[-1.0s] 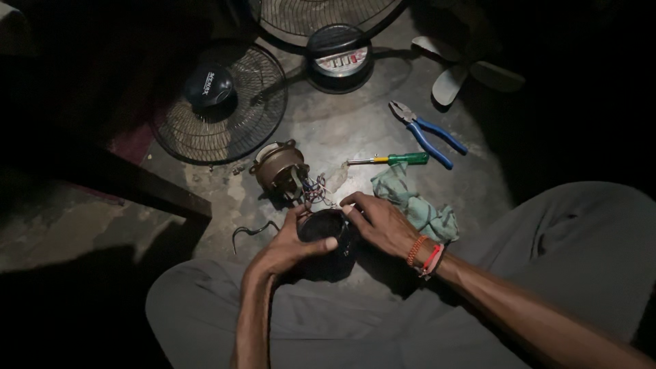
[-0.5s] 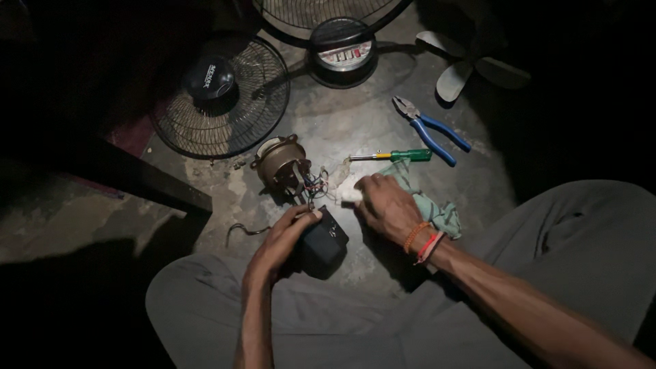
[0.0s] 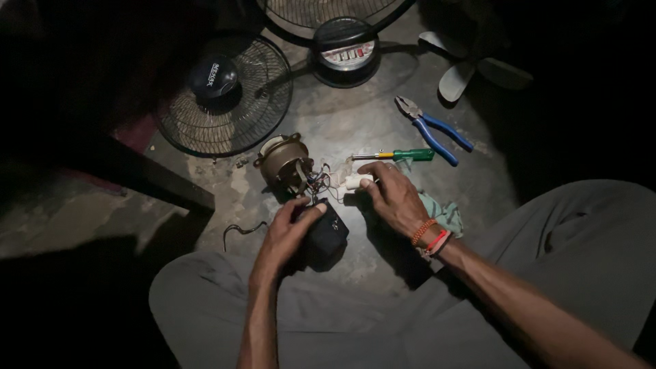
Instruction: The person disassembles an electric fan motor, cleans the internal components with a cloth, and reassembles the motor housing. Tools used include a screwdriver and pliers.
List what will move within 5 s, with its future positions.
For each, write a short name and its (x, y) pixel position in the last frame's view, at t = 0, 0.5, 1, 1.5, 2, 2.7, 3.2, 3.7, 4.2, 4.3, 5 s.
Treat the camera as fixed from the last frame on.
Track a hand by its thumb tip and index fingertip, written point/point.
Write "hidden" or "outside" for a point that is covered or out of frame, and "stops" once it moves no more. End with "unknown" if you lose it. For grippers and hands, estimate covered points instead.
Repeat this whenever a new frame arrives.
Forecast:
black plastic motor housing: (323, 236) (329, 229) (329, 229) (329, 230) (324, 233) (325, 235) (325, 235) (331, 236) (324, 229) (321, 229) (313, 220)
white cylindrical capacitor: (358, 182) (356, 182) (355, 183) (354, 183) (361, 178) (361, 179) (354, 183) (328, 194) (341, 180) (339, 174) hidden
left hand: (320, 208)/(308, 200) (305, 194)/(310, 201) (310, 197)/(317, 205) (311, 199)/(318, 207) (297, 204)/(302, 212) (298, 202)/(295, 194) (321, 198)/(305, 198) (342, 221)/(313, 202) (331, 212)/(302, 197) (329, 212)/(300, 197) (332, 220)/(298, 190)
right hand: (364, 182)/(365, 170) (364, 178)/(364, 172) (366, 176)/(365, 177) (365, 176)/(364, 178) (372, 168)/(367, 171) (371, 167)/(366, 182) (367, 175)/(361, 180) (334, 199)/(340, 193) (341, 181)/(342, 170) (338, 174)/(336, 161) (324, 195)/(332, 193)

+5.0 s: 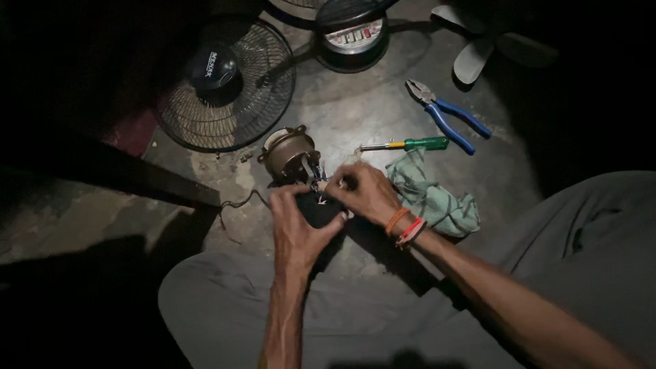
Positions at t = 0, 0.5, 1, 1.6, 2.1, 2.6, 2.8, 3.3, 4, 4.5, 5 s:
black plastic motor housing: (320, 217) (328, 224) (319, 231) (322, 231) (317, 237) stops
white cylindrical capacitor: hidden hidden (329, 177) (315, 174) (302, 179) stops
left hand: (339, 216)/(303, 187) (348, 229)/(316, 192) (334, 219)/(295, 182) (314, 197)/(289, 178) (289, 182)/(279, 186) (287, 180)/(267, 186) (290, 181)/(263, 178) (285, 180)/(269, 179) (296, 186)/(290, 192) (292, 185)/(286, 184) (299, 196)/(282, 190)
right hand: (331, 191)/(338, 188) (331, 214)/(338, 203) (341, 171)/(341, 176) (326, 170)/(329, 177) (330, 180)/(332, 160) (330, 186)/(331, 161) (331, 179)/(329, 167) (325, 183)/(321, 178) (331, 179)/(319, 183) (313, 201)/(316, 174) (322, 189)/(325, 176)

